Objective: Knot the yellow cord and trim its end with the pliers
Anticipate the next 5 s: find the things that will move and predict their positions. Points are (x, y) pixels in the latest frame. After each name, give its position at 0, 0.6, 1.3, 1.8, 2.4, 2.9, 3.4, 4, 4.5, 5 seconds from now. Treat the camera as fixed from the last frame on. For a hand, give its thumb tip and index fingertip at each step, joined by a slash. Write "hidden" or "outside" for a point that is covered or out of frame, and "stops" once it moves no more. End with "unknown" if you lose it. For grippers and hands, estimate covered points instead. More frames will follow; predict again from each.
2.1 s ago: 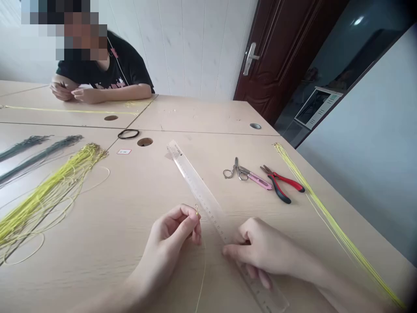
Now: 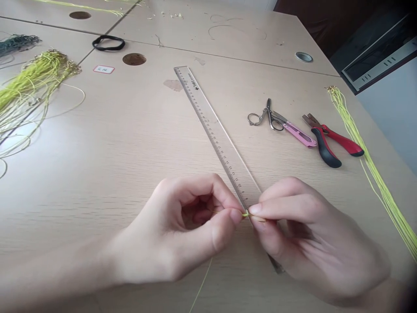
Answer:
single yellow cord: (245, 215) (248, 216) (250, 219) (251, 222) (251, 223) (250, 225) stops
left hand: (241, 216)/(236, 233) (242, 220)/(236, 235) (244, 223)/(240, 237) (243, 228)/(238, 239) (244, 222)/(239, 239) (238, 232)/(240, 239) (244, 230)/(239, 242) (240, 230)/(239, 240) (240, 237)/(236, 242) (236, 236)/(236, 239)
right hand: (253, 223)/(253, 222) (251, 210)/(262, 234) (254, 215)/(266, 236) (253, 219)/(267, 240) (253, 220)/(266, 240) (255, 222)/(267, 241) (252, 224)/(268, 246) (252, 222)/(264, 241) (255, 224)/(265, 243) (253, 230)/(260, 231)

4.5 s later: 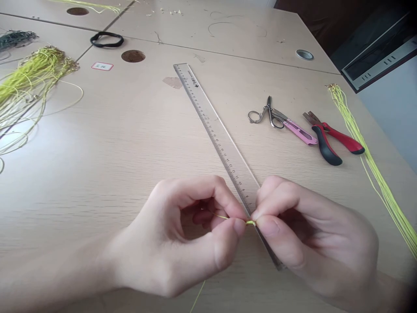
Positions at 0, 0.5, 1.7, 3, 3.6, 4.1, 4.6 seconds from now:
single yellow cord: (250, 223) (250, 223) (251, 221) (250, 224) (250, 224) (248, 216) (244, 215)
left hand: (240, 234)/(237, 239) (236, 233)/(237, 236) (245, 226)/(241, 230) (243, 225)/(240, 234) (244, 227)/(239, 234) (243, 220)/(232, 231) (244, 221)/(231, 234)
right hand: (256, 221)/(266, 240) (254, 226)/(261, 228) (254, 220)/(264, 239) (255, 222)/(266, 241) (253, 220)/(265, 240) (265, 217)/(263, 211) unknown

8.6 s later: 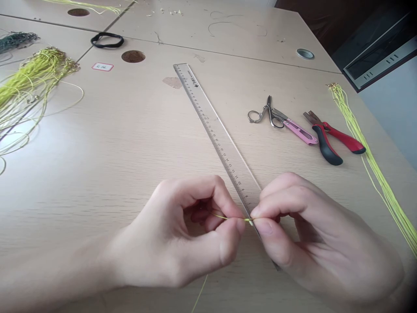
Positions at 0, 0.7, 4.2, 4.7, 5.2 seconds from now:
right hand: (256, 216)/(264, 235) (257, 218)/(265, 235) (229, 115)/(229, 111) stops

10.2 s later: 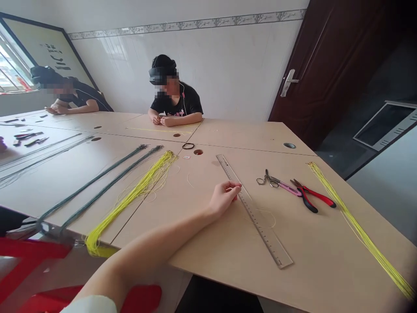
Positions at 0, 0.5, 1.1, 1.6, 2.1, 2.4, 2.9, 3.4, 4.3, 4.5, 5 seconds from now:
single yellow cord: (240, 188) (242, 192) (245, 196) (246, 197) (250, 197) (250, 198) (249, 202) (252, 202) (251, 199) stops
red and black pliers: (308, 194) (308, 194) (308, 194) (308, 194) (308, 194) (308, 194) (308, 194) (308, 194) (309, 192) (314, 189) (266, 197)
left hand: (243, 186)/(243, 189) (243, 189)/(243, 192) (246, 190)/(245, 190) (247, 192)/(244, 191) (250, 194)/(249, 200) (249, 194)/(247, 202) (250, 196)/(246, 204) (255, 202)/(253, 209) (253, 198)/(252, 203) stops

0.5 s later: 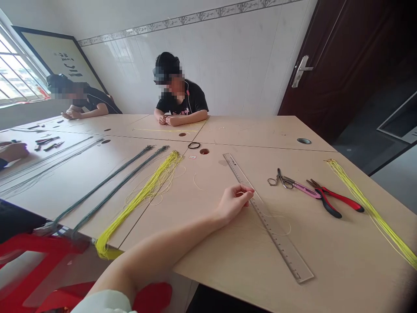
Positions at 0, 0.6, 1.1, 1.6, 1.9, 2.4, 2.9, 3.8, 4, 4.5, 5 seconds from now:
single yellow cord: (251, 193) (255, 198) (256, 199) (261, 200) (261, 201) (259, 205) (262, 205) (261, 202) stops
red and black pliers: (329, 196) (329, 196) (329, 196) (329, 196) (329, 196) (329, 196) (329, 196) (328, 194) (335, 190) (279, 200) (278, 203)
left hand: (252, 191)/(253, 193) (256, 192)/(254, 192) (257, 194)/(254, 192) (261, 197)/(259, 203) (259, 197)/(257, 205) (260, 199)/(256, 208) (266, 205)/(264, 213) (263, 201)/(262, 206) (263, 201)/(261, 206) (265, 201)/(261, 205) (266, 202)/(262, 207)

